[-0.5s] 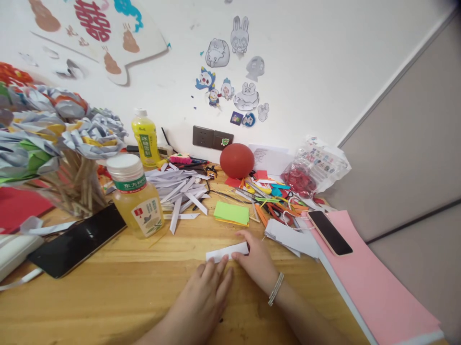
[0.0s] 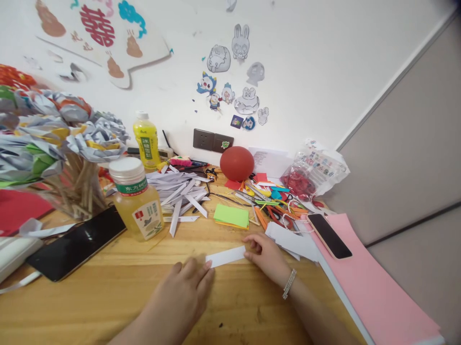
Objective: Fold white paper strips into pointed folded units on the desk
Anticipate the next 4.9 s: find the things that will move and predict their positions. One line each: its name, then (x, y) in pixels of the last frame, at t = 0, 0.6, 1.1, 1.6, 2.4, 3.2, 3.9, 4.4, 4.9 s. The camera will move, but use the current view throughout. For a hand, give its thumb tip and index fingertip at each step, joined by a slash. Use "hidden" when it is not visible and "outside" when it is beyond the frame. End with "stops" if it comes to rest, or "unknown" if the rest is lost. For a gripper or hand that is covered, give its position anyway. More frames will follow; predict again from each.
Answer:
left hand: (204, 294)/(215, 271) (205, 265)/(213, 256) (219, 268)/(222, 263) (220, 283)/(210, 290) (215, 274)/(216, 284) (221, 284)/(221, 287) (220, 268)/(217, 276) (219, 271)/(214, 274) (218, 271)/(214, 274)
right hand: (248, 254)/(243, 242) (247, 251)/(244, 244) (232, 263)/(229, 267) (233, 272)/(229, 281) (229, 284)/(233, 284) (225, 285)/(231, 279) (226, 274)/(230, 274) (227, 292)/(224, 291) (229, 309)/(220, 298)

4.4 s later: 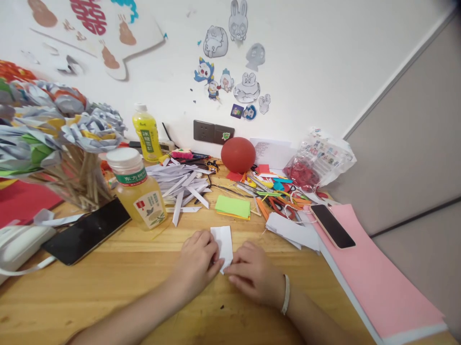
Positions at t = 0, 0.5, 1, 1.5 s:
left hand: (220, 258)/(216, 260) (220, 258)/(215, 261) (220, 258)/(215, 259) (195, 226)/(195, 234)
right hand: (228, 277)/(225, 276) (229, 292)/(222, 282) (233, 280)/(225, 266) (229, 278)/(234, 275)

